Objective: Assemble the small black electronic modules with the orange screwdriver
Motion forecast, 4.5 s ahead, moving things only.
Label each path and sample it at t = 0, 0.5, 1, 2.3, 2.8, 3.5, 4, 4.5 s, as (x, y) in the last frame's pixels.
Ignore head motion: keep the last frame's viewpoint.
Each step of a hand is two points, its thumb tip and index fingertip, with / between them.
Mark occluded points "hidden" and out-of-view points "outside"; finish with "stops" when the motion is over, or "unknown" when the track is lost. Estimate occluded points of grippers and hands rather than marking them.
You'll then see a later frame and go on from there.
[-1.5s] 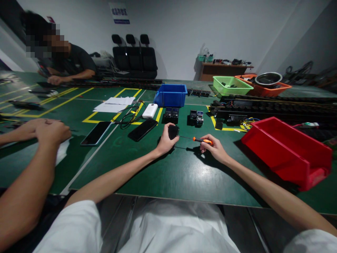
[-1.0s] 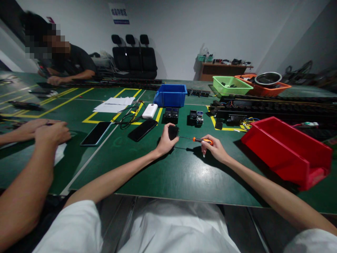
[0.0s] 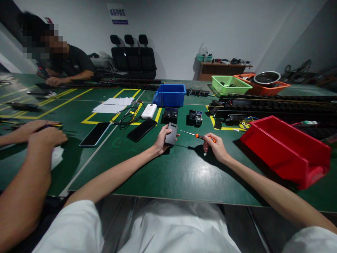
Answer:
left hand: (172, 129)/(173, 125) (175, 133)/(173, 124) (179, 138)/(173, 125) (179, 140)/(174, 127) (179, 139)/(174, 127) (172, 127)/(171, 126) (177, 133)/(172, 127) (172, 127)/(173, 129)

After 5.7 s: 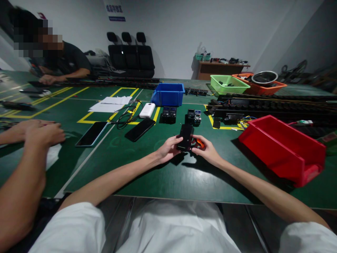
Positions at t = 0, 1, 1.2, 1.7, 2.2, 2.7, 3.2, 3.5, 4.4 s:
left hand: (183, 139)/(187, 136) (186, 143)/(182, 136) (186, 144)/(181, 137) (188, 149)/(183, 136) stops

